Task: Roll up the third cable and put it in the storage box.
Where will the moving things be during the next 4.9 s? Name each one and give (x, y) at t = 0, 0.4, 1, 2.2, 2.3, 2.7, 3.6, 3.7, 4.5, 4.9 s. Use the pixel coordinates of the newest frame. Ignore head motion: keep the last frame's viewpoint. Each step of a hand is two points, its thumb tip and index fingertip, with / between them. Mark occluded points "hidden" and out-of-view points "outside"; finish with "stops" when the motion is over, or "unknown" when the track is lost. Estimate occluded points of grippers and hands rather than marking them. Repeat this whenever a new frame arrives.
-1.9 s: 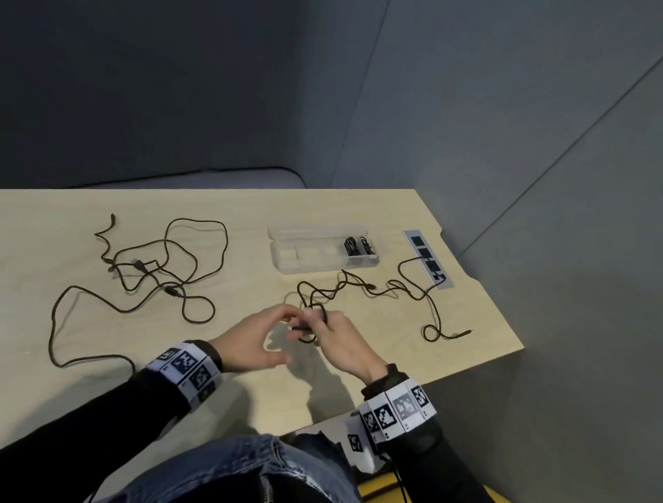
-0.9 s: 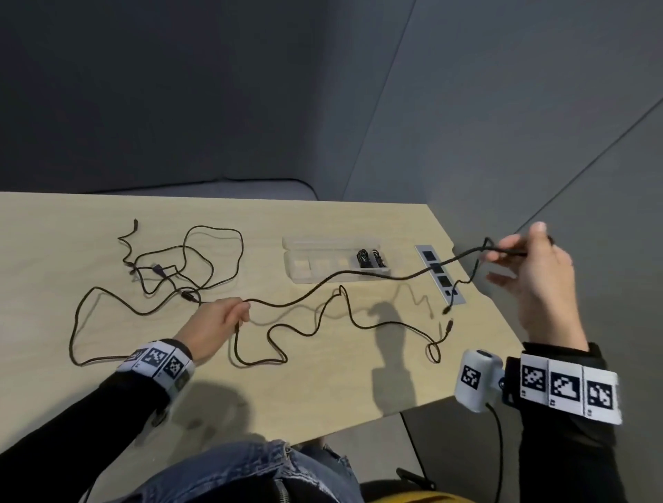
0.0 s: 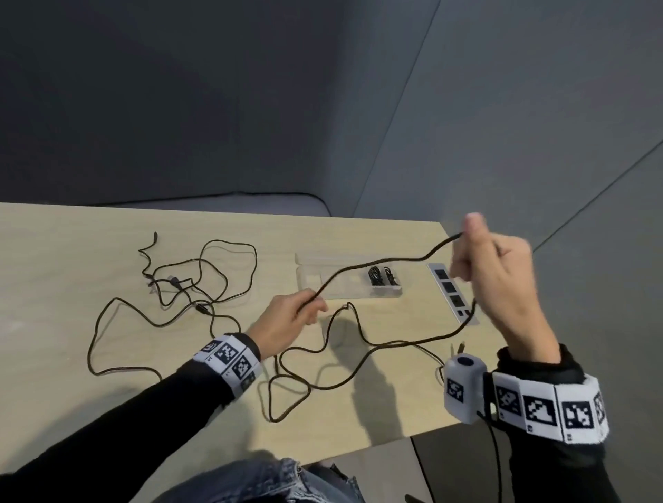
long black cable: (352, 332) (352, 341) (330, 330) (321, 337) (323, 328) (333, 311) (321, 333) (319, 323) (346, 319) (325, 318)
left hand: (318, 302)/(325, 310) (305, 288)/(310, 297) (308, 251)/(319, 262) (320, 270)/(323, 291) (330, 270)/(326, 301) (308, 243)/(308, 273) (326, 275)/(325, 306) (323, 276)/(319, 323) (352, 317)/(341, 336) (283, 241)/(304, 269)
right hand: (466, 216)/(459, 277) (452, 262)/(453, 299) (349, 296)/(348, 314) (341, 298)/(339, 315) (353, 282)/(349, 298) (367, 276)/(371, 272) (314, 308)/(319, 322) (328, 297)/(335, 317) (351, 278)/(355, 292) (333, 312)/(325, 324)

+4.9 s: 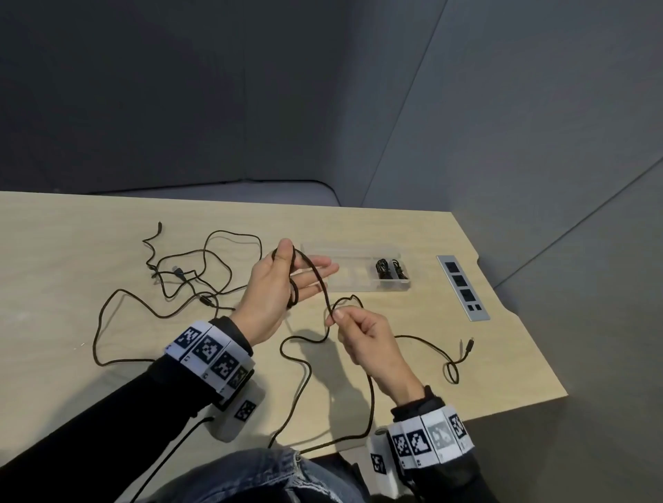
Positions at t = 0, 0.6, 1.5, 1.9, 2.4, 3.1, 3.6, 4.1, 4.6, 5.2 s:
long black cable: (327, 316) (310, 321) (327, 331) (341, 311) (328, 288) (321, 310) (332, 287) (309, 290) (313, 302) (319, 283)
left hand: (285, 236)/(306, 266) (304, 245)/(320, 253) (324, 284)/(305, 295) (334, 297)/(323, 313) (280, 224)/(307, 239) (320, 258)/(309, 293) (336, 274)/(327, 298) (297, 231)/(315, 233) (323, 267)/(315, 288) (316, 257)/(328, 270)
right hand: (337, 310)/(328, 323) (310, 320)/(306, 333) (327, 320)/(329, 337) (359, 282)/(352, 293) (341, 281)/(331, 294) (319, 295)/(324, 315) (359, 270)/(365, 275) (311, 299)/(307, 317) (323, 303)/(315, 317) (348, 271)/(347, 281)

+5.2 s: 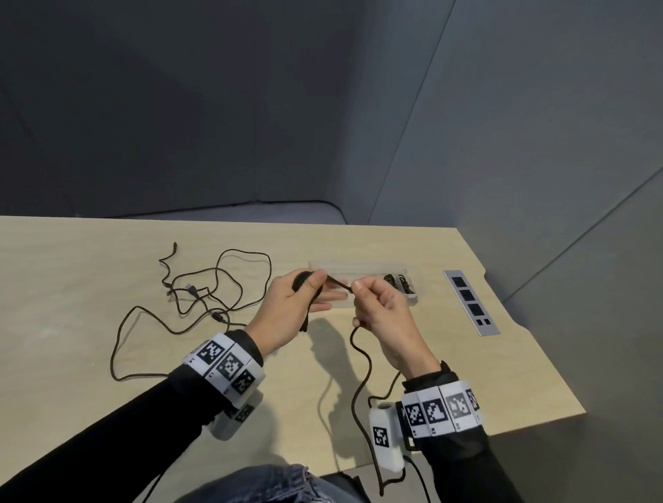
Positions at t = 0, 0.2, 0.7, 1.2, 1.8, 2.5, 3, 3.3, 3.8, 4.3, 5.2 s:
long black cable: (326, 296) (314, 301) (290, 318) (309, 323) (299, 297) (313, 304) (306, 295) (271, 273) (273, 276) (311, 287) (316, 314)
left hand: (323, 270)/(335, 283) (305, 265)/(322, 272) (301, 274)/(300, 279) (331, 331)/(308, 340) (305, 263)/(318, 264) (329, 289)/(319, 293) (327, 297)/(325, 304) (269, 234)/(288, 238) (293, 254)/(291, 252) (334, 289)/(329, 297) (319, 296)/(312, 320)
right hand: (354, 284)/(354, 293) (334, 291)/(323, 313) (283, 346)/(288, 360) (307, 322)/(314, 315) (335, 290)/(327, 297) (326, 320)/(324, 334) (340, 289)/(340, 290) (318, 323)/(306, 325) (300, 345)/(299, 361) (353, 280)/(349, 280) (315, 325)/(313, 329)

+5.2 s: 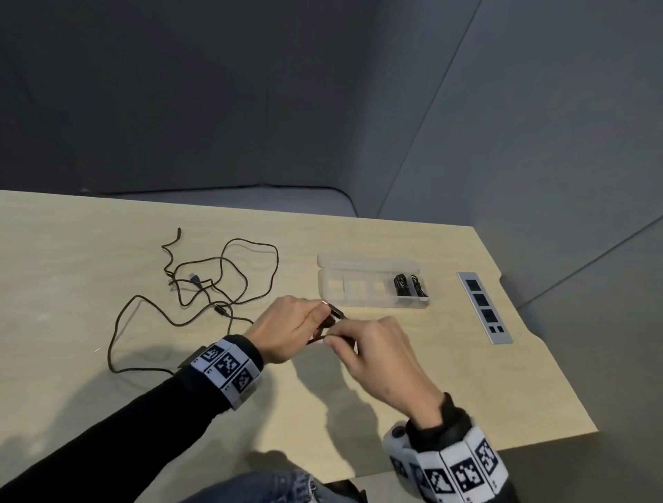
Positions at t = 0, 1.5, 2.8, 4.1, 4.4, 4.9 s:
long black cable: (326, 323) (348, 327) (348, 352) (339, 323) (343, 334) (339, 298)
left hand: (331, 305)/(320, 326) (349, 351)/(351, 299) (346, 370)/(329, 360) (323, 326)/(315, 313) (351, 347)/(343, 342) (342, 314)/(329, 306)
right hand: (325, 336)/(323, 340) (349, 321)/(342, 314) (414, 265)/(399, 272) (348, 342)/(358, 350) (331, 324)/(334, 331) (342, 317)/(339, 312)

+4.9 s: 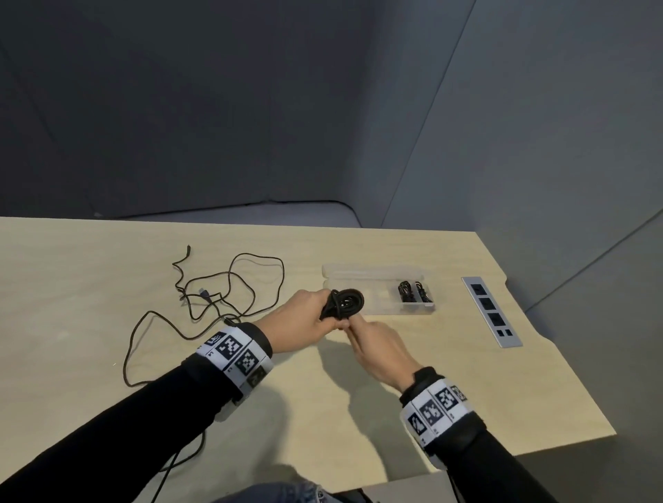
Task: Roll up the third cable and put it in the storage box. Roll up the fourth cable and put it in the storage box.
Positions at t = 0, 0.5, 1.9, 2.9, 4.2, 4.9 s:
long black cable: (343, 305) (341, 347) (349, 297) (386, 285) (381, 296) (382, 300)
black USB cable: (171, 326) (171, 326) (171, 326) (171, 326) (171, 326) (184, 339)
left hand: (346, 320)/(333, 313) (340, 350)/(343, 354) (346, 322)/(336, 307) (280, 372)/(286, 347) (274, 371)/(285, 355) (253, 364)/(251, 343)
right hand: (346, 323)/(344, 319) (381, 372)/(374, 371) (342, 301)/(339, 300) (383, 276)/(392, 273) (381, 289)/(385, 290) (316, 341)/(314, 319)

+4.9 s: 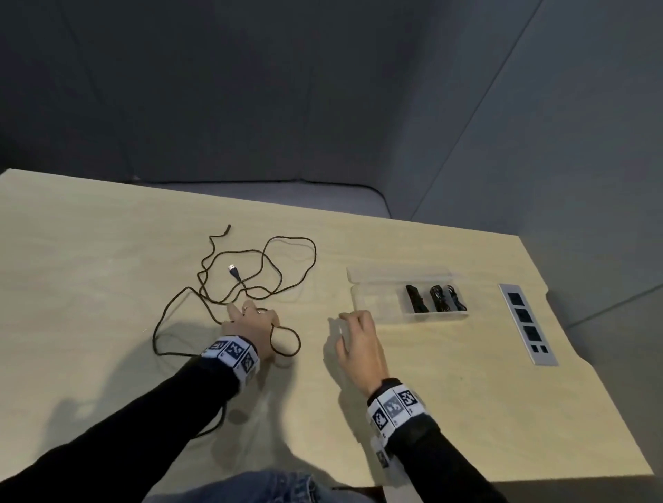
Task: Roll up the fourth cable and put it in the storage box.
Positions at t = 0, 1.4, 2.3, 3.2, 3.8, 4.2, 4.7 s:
black USB cable: (212, 316) (339, 314) (395, 309) (390, 371) (378, 320) (350, 349) (390, 313)
left hand: (275, 348)/(275, 327) (313, 320)/(309, 332) (348, 331)/(341, 345) (357, 318)/(356, 332) (350, 261)/(361, 281) (323, 242)/(334, 261) (386, 319)/(365, 339)
right hand: (342, 335)/(341, 312) (407, 276)/(424, 304) (431, 301)/(427, 324) (374, 323)/(364, 309) (371, 301)/(356, 308) (343, 350)/(347, 370) (390, 306)/(380, 321)

